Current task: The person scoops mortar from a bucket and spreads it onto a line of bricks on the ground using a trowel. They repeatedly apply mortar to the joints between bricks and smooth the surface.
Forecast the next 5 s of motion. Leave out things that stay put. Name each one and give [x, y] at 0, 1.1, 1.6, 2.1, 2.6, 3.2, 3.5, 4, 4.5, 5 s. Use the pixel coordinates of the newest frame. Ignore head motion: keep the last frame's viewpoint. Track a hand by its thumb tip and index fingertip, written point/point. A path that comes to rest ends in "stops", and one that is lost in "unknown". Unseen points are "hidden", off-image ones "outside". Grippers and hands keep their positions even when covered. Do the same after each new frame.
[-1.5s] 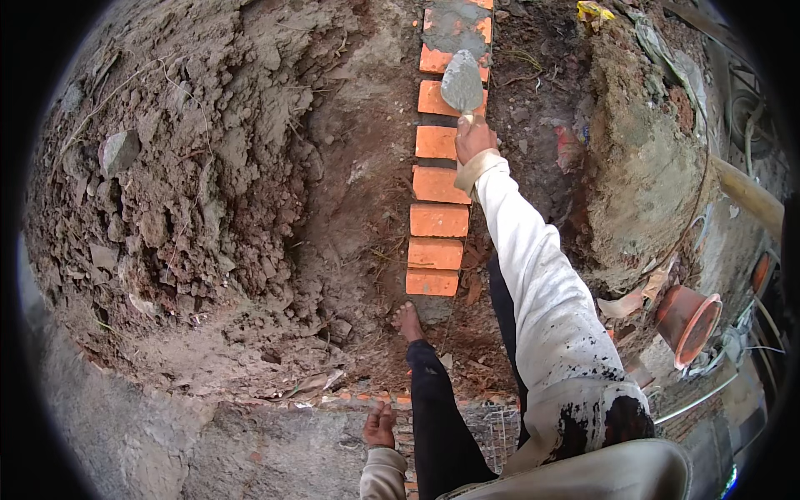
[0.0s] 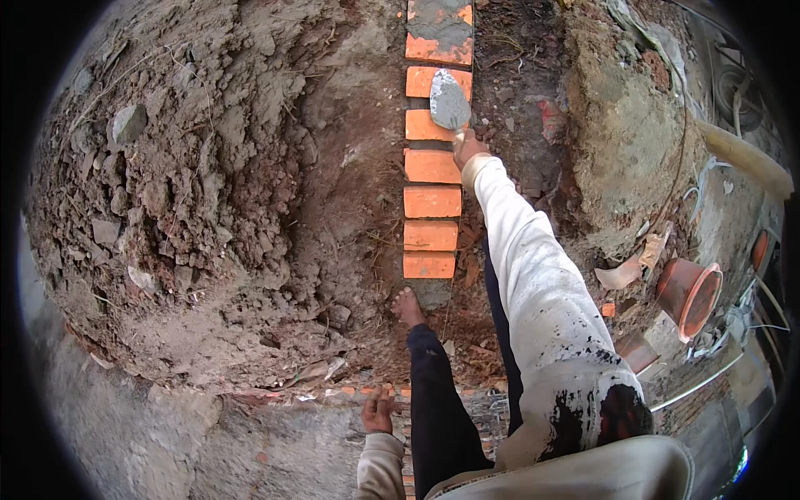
metal trowel with wooden handle: [451, 106] [623, 380] [624, 364] [627, 381] [640, 383] [459, 106] [441, 108] [447, 70] [448, 31] [449, 64]
right hand: [459, 130]/[471, 125] [614, 390]/[618, 392] [613, 373]/[616, 373] [616, 392]/[615, 391] [612, 415]/[620, 405] [478, 143]/[468, 145] [475, 136]/[471, 138] [507, 117]/[497, 89] [503, 96]/[496, 65] [500, 110]/[491, 80]

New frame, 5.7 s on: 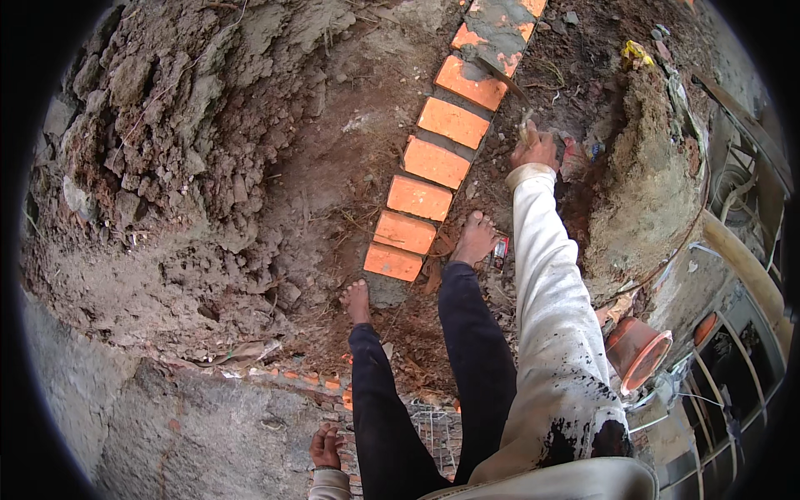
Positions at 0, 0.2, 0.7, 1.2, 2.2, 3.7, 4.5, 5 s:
metal trowel with wooden handle: [502, 79] [513, 85] [510, 76] [504, 79] [485, 88] [470, 93] [503, 67] [485, 81]
left hand: [331, 431]/[330, 426] [333, 428]/[331, 423] [327, 426]/[326, 420] [326, 426]/[325, 422] [315, 424]/[313, 418] [305, 417]/[302, 410] stops
right hand: [524, 147]/[527, 125] [531, 152]/[536, 128] [525, 149]/[536, 120] [523, 157]/[533, 130] [489, 136]/[502, 129] [469, 125]/[479, 129] [503, 119]/[513, 103] [479, 120]/[493, 118]

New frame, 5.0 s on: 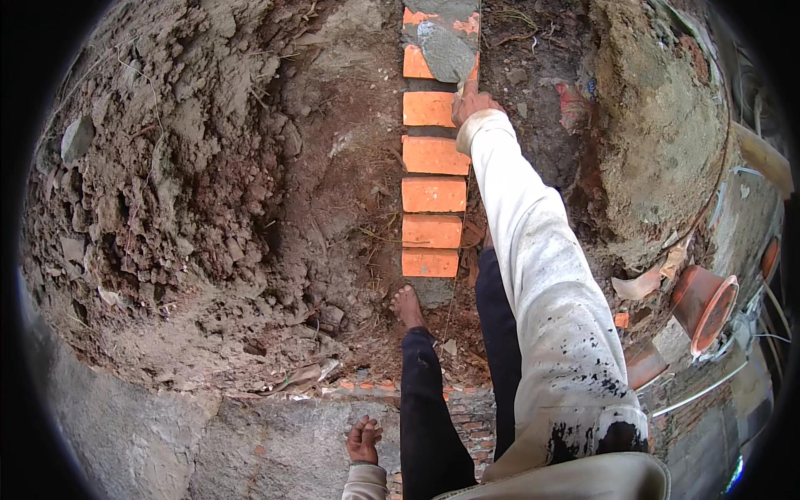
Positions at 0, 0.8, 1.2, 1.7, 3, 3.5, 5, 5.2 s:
metal trowel with wooden handle: [449, 59] [505, 84] [497, 131] [573, 396] [637, 368] [633, 393] [464, 127] [446, 108]
left hand: [369, 425]/[366, 419] [365, 427]/[364, 420] [365, 418]/[362, 409] [304, 395]/[302, 385] [343, 406]/[338, 396] [332, 399]/[330, 392] [384, 419]/[383, 413] [380, 421]/[379, 416]
right hand: [459, 99]/[474, 92] [480, 136]/[502, 126] [481, 202]/[504, 166] [547, 438]/[563, 428] [619, 382]/[623, 378] [611, 408]/[614, 405] [496, 190]/[496, 160] [481, 165]/[479, 135]

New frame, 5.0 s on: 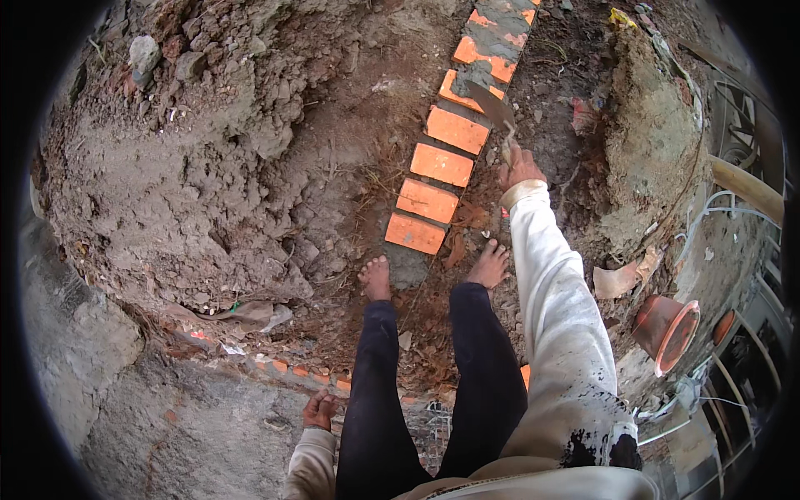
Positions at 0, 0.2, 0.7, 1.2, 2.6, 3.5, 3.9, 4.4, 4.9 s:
metal trowel with wooden handle: [495, 109] [482, 93] [487, 80] [510, 109] [493, 80] [476, 118] [473, 109] [511, 129] [594, 426]
left hand: [326, 396]/[326, 390] [320, 398]/[319, 394] [328, 399]/[328, 395] [323, 396]/[322, 392] [315, 392]/[314, 387] [314, 390]/[312, 384] [312, 382]/[310, 377] [301, 370]/[299, 363] [281, 306]/[281, 303]
right hand: [506, 170]/[513, 144] [496, 149]/[501, 123] [515, 133]/[516, 110] [528, 165]/[528, 141] [514, 140]/[517, 120] [492, 139]/[490, 145] [484, 130]/[489, 133] [490, 184]/[509, 172] [556, 448]/[562, 449]

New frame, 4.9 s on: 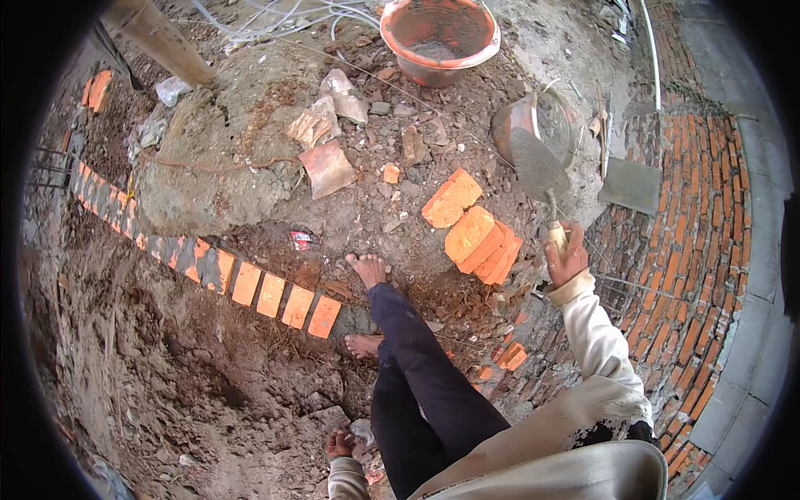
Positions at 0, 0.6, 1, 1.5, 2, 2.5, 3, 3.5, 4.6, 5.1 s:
metal trowel with wooden handle: [541, 175] [564, 152] [551, 151] [582, 139] [559, 146] [562, 152] [557, 150] [547, 144] [271, 248] [233, 296]
left hand: [339, 431]/[339, 429] [302, 414]/[301, 411] [313, 399]/[312, 396] [295, 400]/[294, 397] [306, 400]/[305, 396] [299, 398]/[299, 394] [309, 400]/[308, 397] [305, 415]/[304, 411] [386, 445]/[384, 442] [424, 439]/[423, 435]
right hand: [549, 242]/[561, 228] [582, 178]/[585, 172] [557, 178]/[562, 175] [575, 176]/[586, 166] [573, 172]/[578, 161] [562, 172]/[565, 165] [577, 177]/[585, 170] [556, 164]/[559, 160] [325, 283]/[323, 257] [258, 292]/[263, 294]

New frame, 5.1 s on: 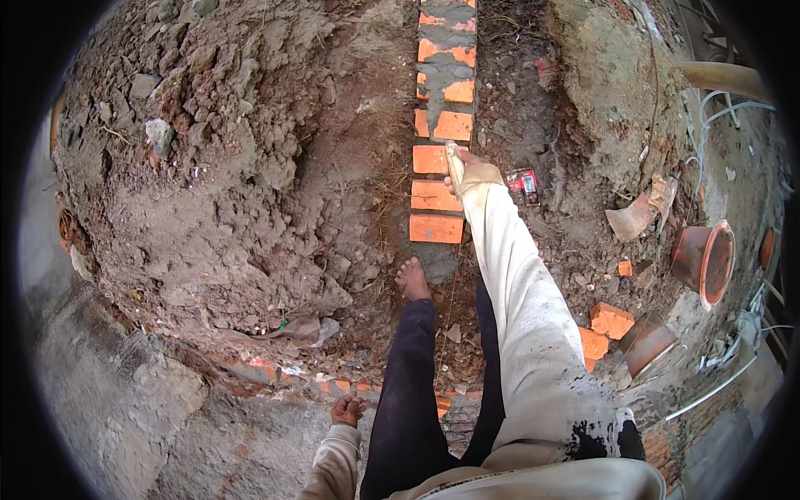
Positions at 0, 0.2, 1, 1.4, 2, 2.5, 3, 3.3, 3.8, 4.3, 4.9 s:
metal trowel with wooden handle: [438, 115] [430, 145] [471, 120] [455, 96] [454, 141] [453, 131] [449, 121] [456, 117] [450, 113] [456, 153] [653, 398]
left hand: [357, 397]/[355, 391] [354, 402]/[355, 399] [353, 394]/[353, 391] [354, 393]/[353, 389] [347, 389]/[346, 386] [347, 387]/[347, 384] [346, 386]/[344, 382] [344, 385]/[342, 380] [348, 386]/[347, 381] [346, 380]/[344, 375] [343, 316]/[341, 310]
right hand: [463, 149]/[456, 153] [461, 185]/[465, 181] [485, 168]/[493, 152] [494, 144]/[488, 115] [465, 167]/[470, 163] [464, 158]/[473, 156] [445, 148]/[451, 151] [462, 148]/[471, 143] [469, 167]/[473, 144] [462, 183]/[469, 184] [630, 414]/[634, 415]

